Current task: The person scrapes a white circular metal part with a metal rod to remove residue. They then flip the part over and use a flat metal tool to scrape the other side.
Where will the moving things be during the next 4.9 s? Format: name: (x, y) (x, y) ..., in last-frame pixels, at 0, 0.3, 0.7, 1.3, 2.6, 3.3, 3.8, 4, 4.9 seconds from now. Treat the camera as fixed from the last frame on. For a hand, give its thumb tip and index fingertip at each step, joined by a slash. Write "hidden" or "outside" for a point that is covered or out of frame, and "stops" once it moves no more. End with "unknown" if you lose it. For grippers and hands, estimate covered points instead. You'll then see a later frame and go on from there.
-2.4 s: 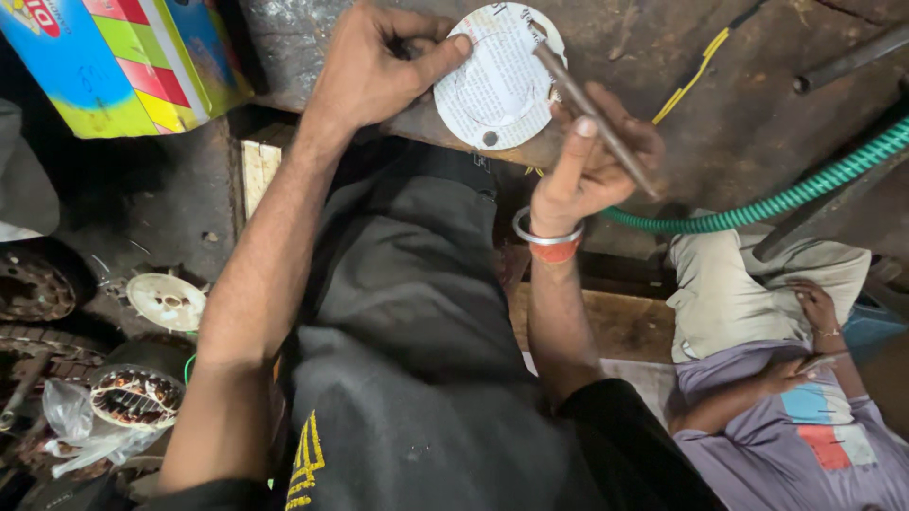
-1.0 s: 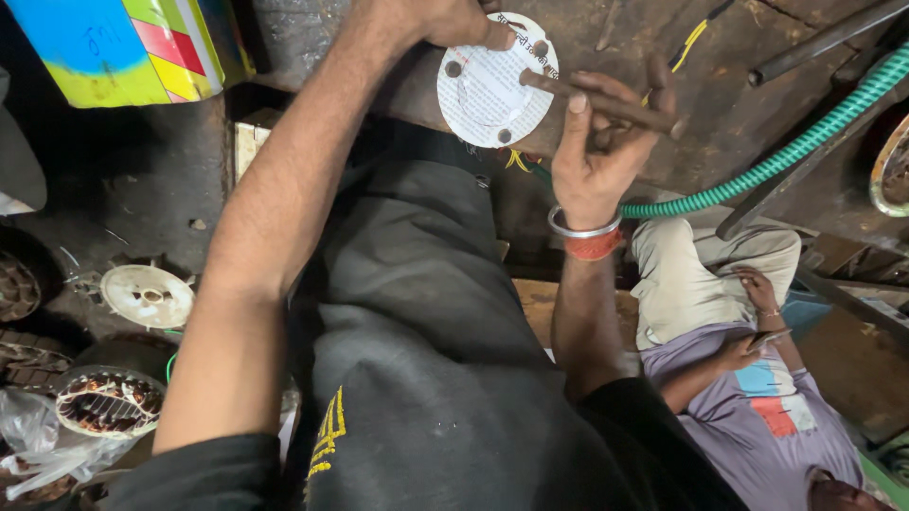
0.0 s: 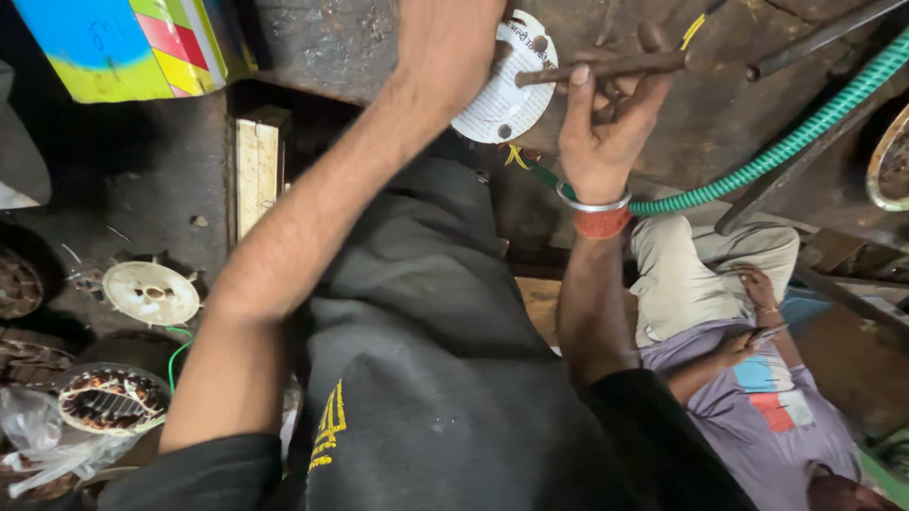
white round paper gasket with brown-stained underside: (510, 75) (514, 73) (518, 69) (513, 69) (495, 58) (519, 68) (523, 87) (509, 88) (513, 79)
rusty metal rod: (602, 68) (614, 79) (619, 53) (609, 68) hidden (598, 35) outside stops
right hand: (587, 73)/(657, 38) (594, 79)/(660, 50) (589, 60)/(649, 35) (569, 80)/(630, 50) (512, 4)/outside (597, 56)/(624, 8) (530, 118)/(535, 96) (511, 114)/(513, 89) (524, 126)/(505, 98)

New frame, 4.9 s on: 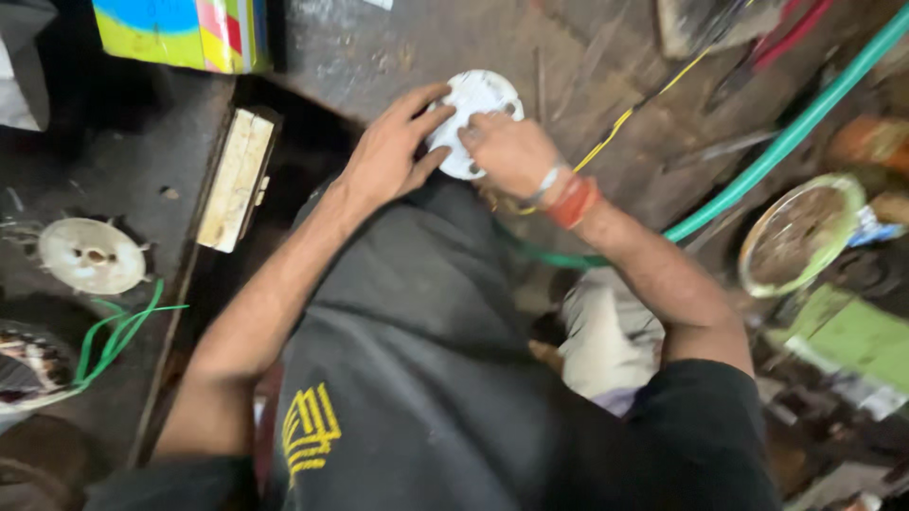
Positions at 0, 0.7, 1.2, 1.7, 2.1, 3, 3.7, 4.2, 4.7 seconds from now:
white round paper gasket with brown-stained underside: (473, 119) (458, 110) (471, 74) (473, 53) (475, 49) (468, 55) (444, 75) stops
left hand: (444, 153)/(450, 108) (420, 124)/(409, 96) (432, 82)/(423, 56) (443, 91)/(424, 56) (462, 115)/(453, 89) (454, 119)/(448, 88) (413, 61)/(402, 51) (420, 66)/(407, 56) outside
right hand: (478, 161)/(464, 134) (457, 166)/(442, 138) (474, 97)/(477, 63) (528, 53)/(526, 19) (520, 65)/(523, 39) (524, 65)/(520, 44) (428, 31)/(439, 16) (440, 22)/(461, 10) outside

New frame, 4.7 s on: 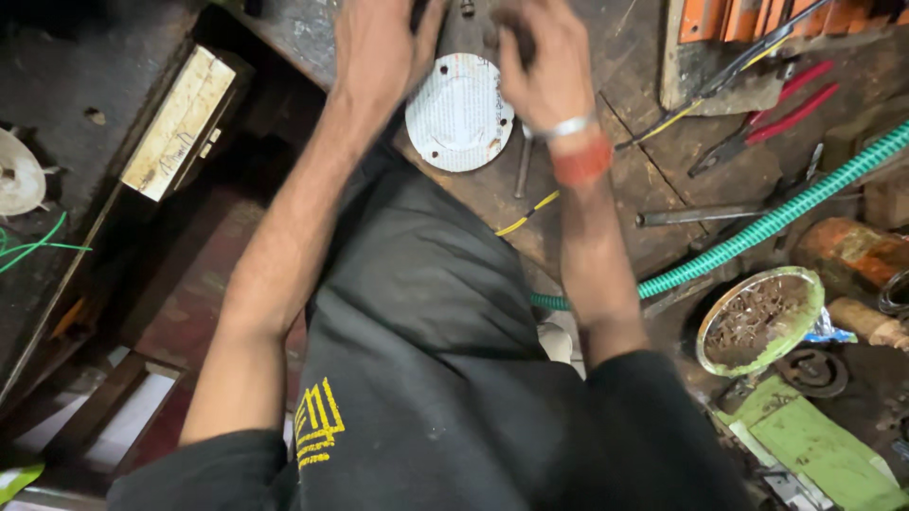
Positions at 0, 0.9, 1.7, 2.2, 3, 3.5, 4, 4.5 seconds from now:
white round paper gasket with brown-stained underside: (459, 112) (461, 112) (449, 125) (442, 152) (436, 184) (451, 162) (454, 148) (453, 131)
left hand: outside (428, 95)/(423, 60) (428, 87)/(424, 61) (416, 184)/(399, 130) (413, 181)/(427, 142) (421, 168)/(431, 117) (425, 151)/(423, 79) (434, 132)/(454, 105)
right hand: (510, 34)/(506, 16) (505, 93)/(508, 87) (492, 126)/(492, 118) (467, 199)/(464, 185) (462, 263)/(447, 250) (566, 190)/(543, 162) (547, 165)/(541, 154) (525, 178)/(513, 175)

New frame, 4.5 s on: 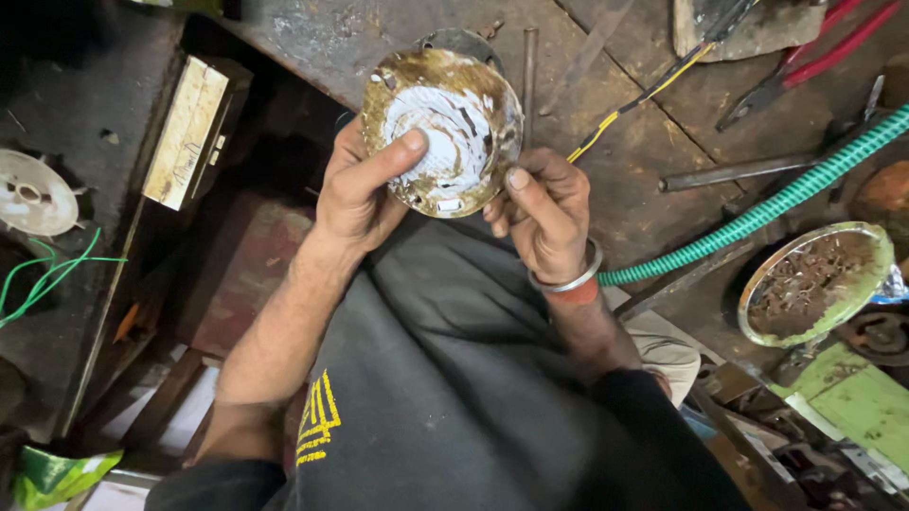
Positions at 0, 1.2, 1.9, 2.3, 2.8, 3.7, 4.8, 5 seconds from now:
white round paper gasket with brown-stained underside: (442, 132) (395, 101) (339, 179) (602, 128) (527, 161) outside (737, 24) (747, 40)
large scissors with brass handles: hidden hidden outside outside outside outside (700, 144) (634, 167)
left hand: (415, 139)/(435, 108) (368, 127)/(372, 86) (318, 203)/(323, 137) (573, 123)/(602, 93) (502, 161)/(525, 127) outside (689, 1)/(756, 7) (709, 19)/outside
right hand: (521, 174)/(509, 171) (492, 165)/(477, 152) (544, 142)/(533, 131) (702, 279)/(701, 267) outside outside (667, 184)/(672, 190) (631, 203)/(612, 189)

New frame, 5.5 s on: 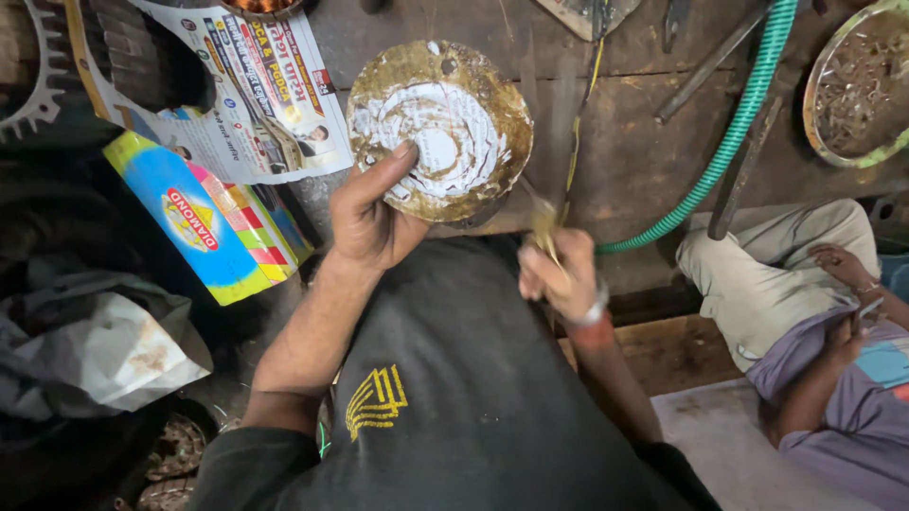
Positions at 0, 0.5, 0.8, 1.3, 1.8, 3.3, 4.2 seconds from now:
white round paper gasket with brown-stained underside: (439, 132) (465, 125) (457, 131) (456, 127) (463, 135) (474, 128) (471, 130)
large scissors with brass handles: (543, 220) (541, 284) (535, 280) (535, 287) (532, 283) stops
left hand: (400, 149)/(435, 108) (421, 142)/(460, 102) (418, 146)/(454, 107) (409, 142)/(450, 112) (418, 151)/(454, 109) (435, 149)/(445, 116) (432, 154)/(445, 120)
right hand: (526, 251)/(530, 265) (532, 374)/(536, 356) (530, 370)/(532, 355) (541, 378)/(539, 364) (530, 376)/(532, 362) (523, 382)/(517, 358) (519, 379)/(515, 358)

